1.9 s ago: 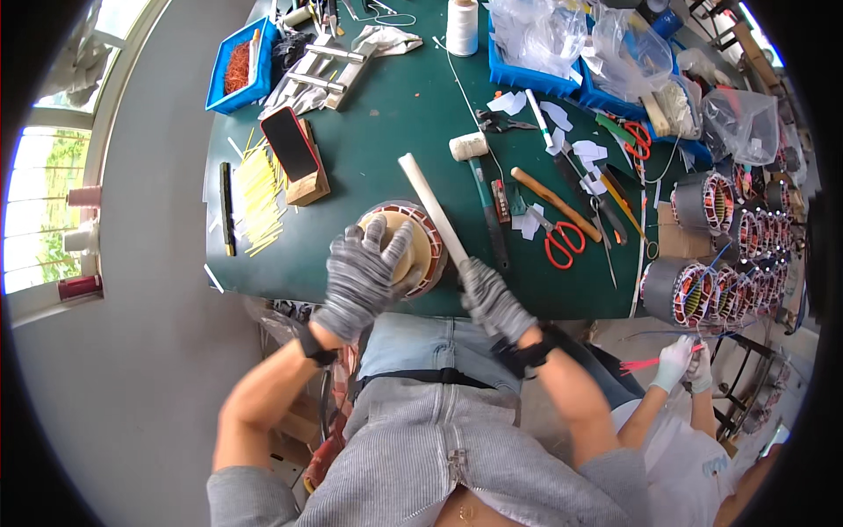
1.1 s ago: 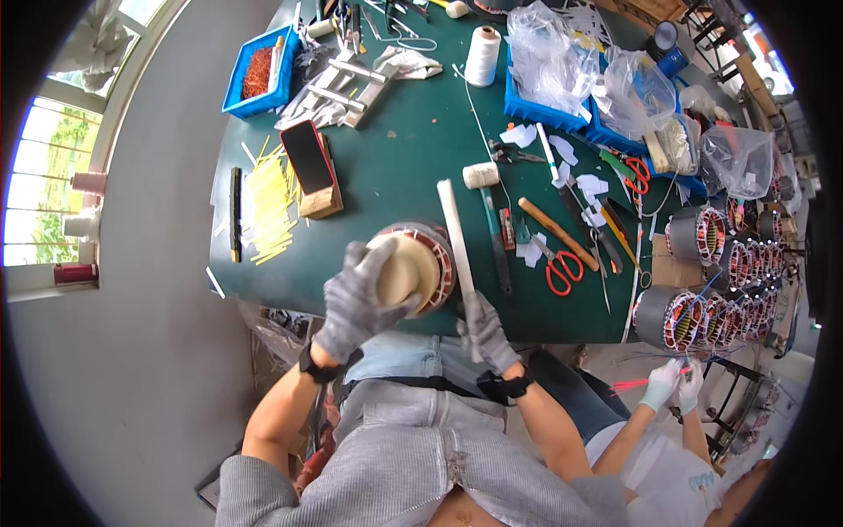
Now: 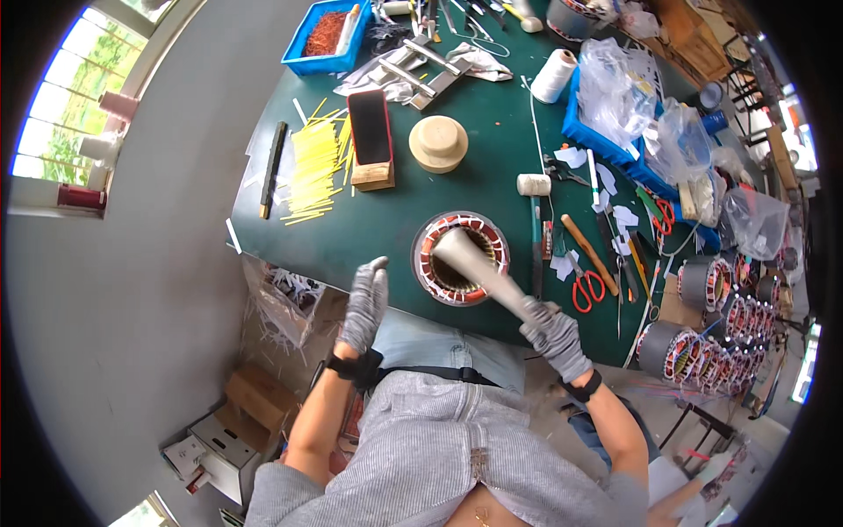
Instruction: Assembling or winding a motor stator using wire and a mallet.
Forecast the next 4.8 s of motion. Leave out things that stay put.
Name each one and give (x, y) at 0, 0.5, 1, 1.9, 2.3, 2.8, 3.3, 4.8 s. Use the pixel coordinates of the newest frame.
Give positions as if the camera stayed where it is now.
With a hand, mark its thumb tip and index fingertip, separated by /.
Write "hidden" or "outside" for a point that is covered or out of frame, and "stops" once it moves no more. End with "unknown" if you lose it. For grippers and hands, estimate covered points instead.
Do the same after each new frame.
motor stator with copper windings: (461, 258) (454, 253) (482, 260) (465, 256) (466, 256) (464, 259) (459, 256) (445, 219)
long white plastic stick: (486, 275) (552, 226) stops
red-handled scissors: (585, 283) (585, 283) (585, 283) (536, 252) (528, 237) (521, 249) (576, 263) (595, 268)
left hand: (386, 274)/(384, 257) (428, 260)/(415, 215) (542, 288)/(560, 248) (441, 267)/(427, 226) (441, 267)/(428, 227) (439, 257)/(430, 206) (405, 227)/(399, 208) (455, 214)/(433, 219)
right hand: (523, 324)/(524, 298) (583, 190)/(587, 190) (623, 173)/(623, 175) (536, 259)/(541, 238) (521, 244)/(530, 233) (517, 256)/(510, 236) (568, 267)/(581, 249) (495, 241)/(469, 236)

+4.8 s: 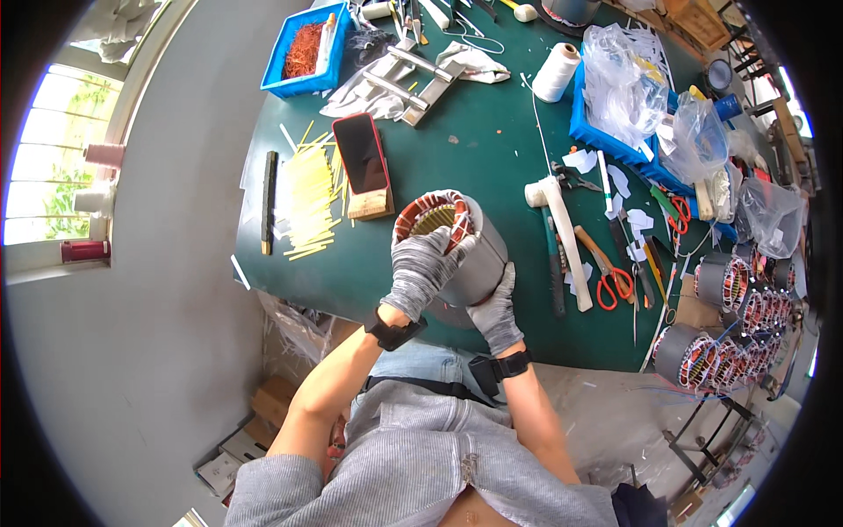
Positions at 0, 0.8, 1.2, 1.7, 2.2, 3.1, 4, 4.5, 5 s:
motor stator with copper windings: (454, 244) (467, 281) stops
left hand: (464, 242)/(441, 247) (425, 316)/(434, 315) (489, 280)/(491, 279) (474, 269)/(477, 258) (264, 376)/(256, 350) (337, 207)/(349, 202) (349, 281)/(361, 262) (426, 249)/(422, 222) (455, 342)/(440, 304)
right hand: (508, 261)/(481, 254) (473, 321)/(477, 311) (522, 302)/(528, 272) (575, 225)/(555, 237) (649, 299)/(641, 281) (526, 264)/(526, 247) (539, 317)/(546, 292) (566, 258)/(551, 279) (588, 312)/(593, 303)

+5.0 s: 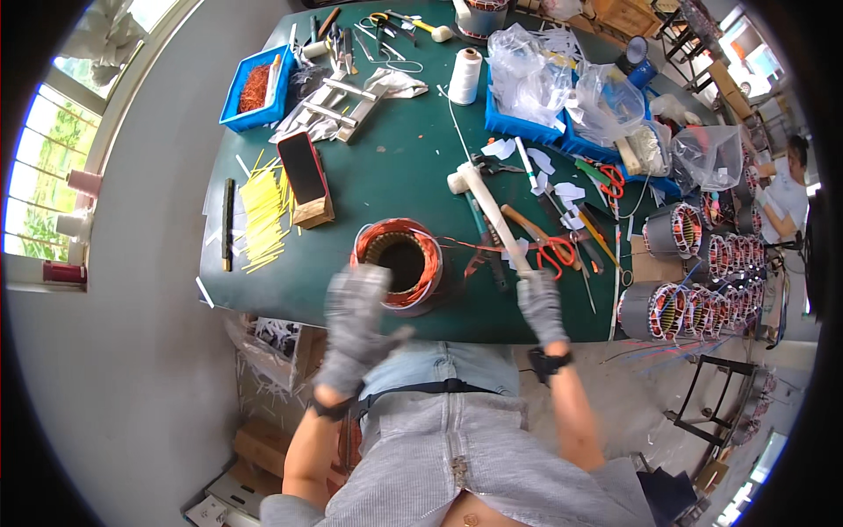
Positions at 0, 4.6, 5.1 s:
white-headed mallet with green handle: (472, 204) (436, 292) (489, 190)
left hand: (392, 318)/(366, 274) (348, 272)/(356, 258) (357, 272)/(362, 257)
right hand: (534, 284)/(537, 275) (491, 334)/(483, 318) (502, 284)/(498, 287)

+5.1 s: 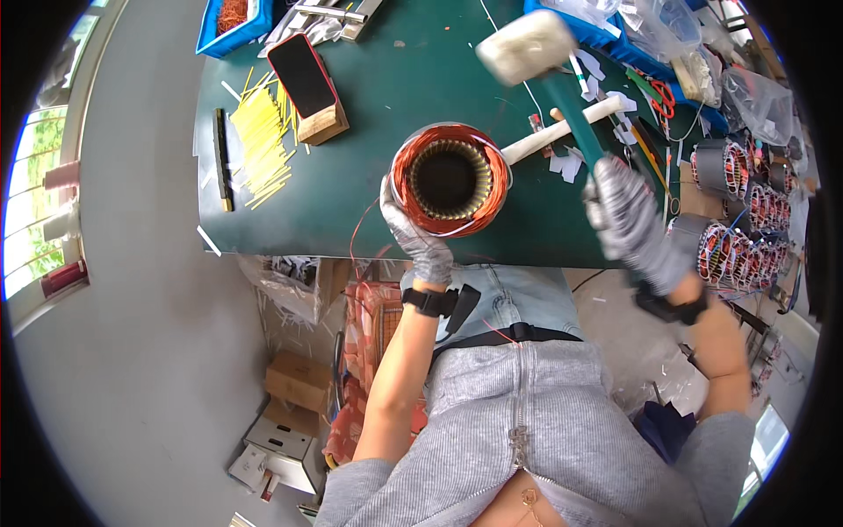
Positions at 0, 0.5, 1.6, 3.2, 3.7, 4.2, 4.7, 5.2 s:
motor stator with copper windings: (449, 180) (455, 183) (461, 192) (456, 175) stops
long white plastic stick: (561, 129) (561, 129) (561, 129) (297, 106) (318, 227) (310, 186) (310, 122) (322, 221)
white-headed mallet with green handle: (558, 90) (492, 225) (520, 120) (524, 145) (509, 46) (519, 164) (498, 129) (482, 132)
left hand: (389, 187)/(392, 169) (381, 182)/(398, 158) (472, 168)/(483, 137) (361, 79)/(356, 64) (400, 89)/(398, 126) (430, 67)/(418, 100) (443, 38)/(432, 78) (445, 105)/(425, 108)
right hand: (576, 205)/(570, 208) (535, 266)/(546, 249) (514, 181)/(510, 151) (521, 171)/(535, 151) (517, 70)/(517, 82) (506, 212)/(519, 189) (512, 169)/(508, 145) (500, 168)/(489, 154)

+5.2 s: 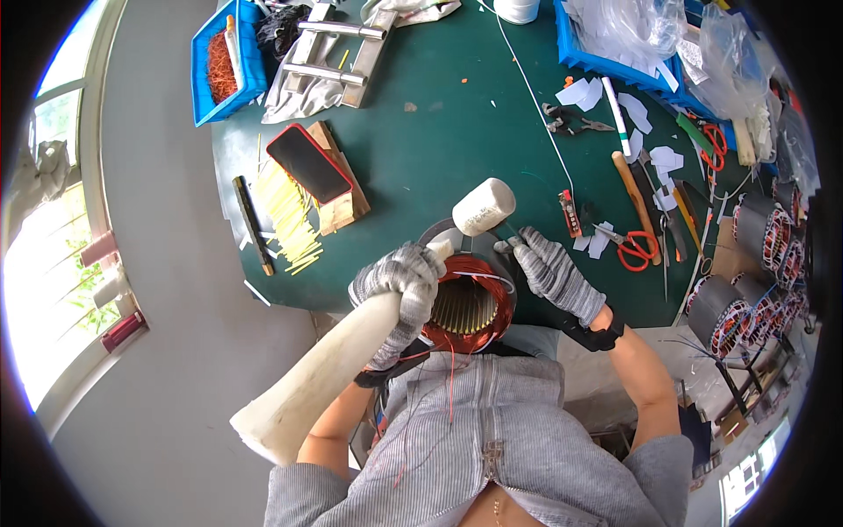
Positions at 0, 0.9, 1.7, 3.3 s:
long white plastic stick: (353, 341) (360, 335) (412, 143) (372, 295)
white-headed mallet with green handle: (501, 227) (519, 150) (564, 228) (501, 238)
left hand: (442, 294)/(422, 300) (464, 270)/(443, 292) (440, 162)/(432, 173) (461, 273)/(451, 269)
right hand: (517, 261)/(508, 247) (538, 186)/(535, 167) (568, 250)/(567, 239) (520, 255)/(516, 226)

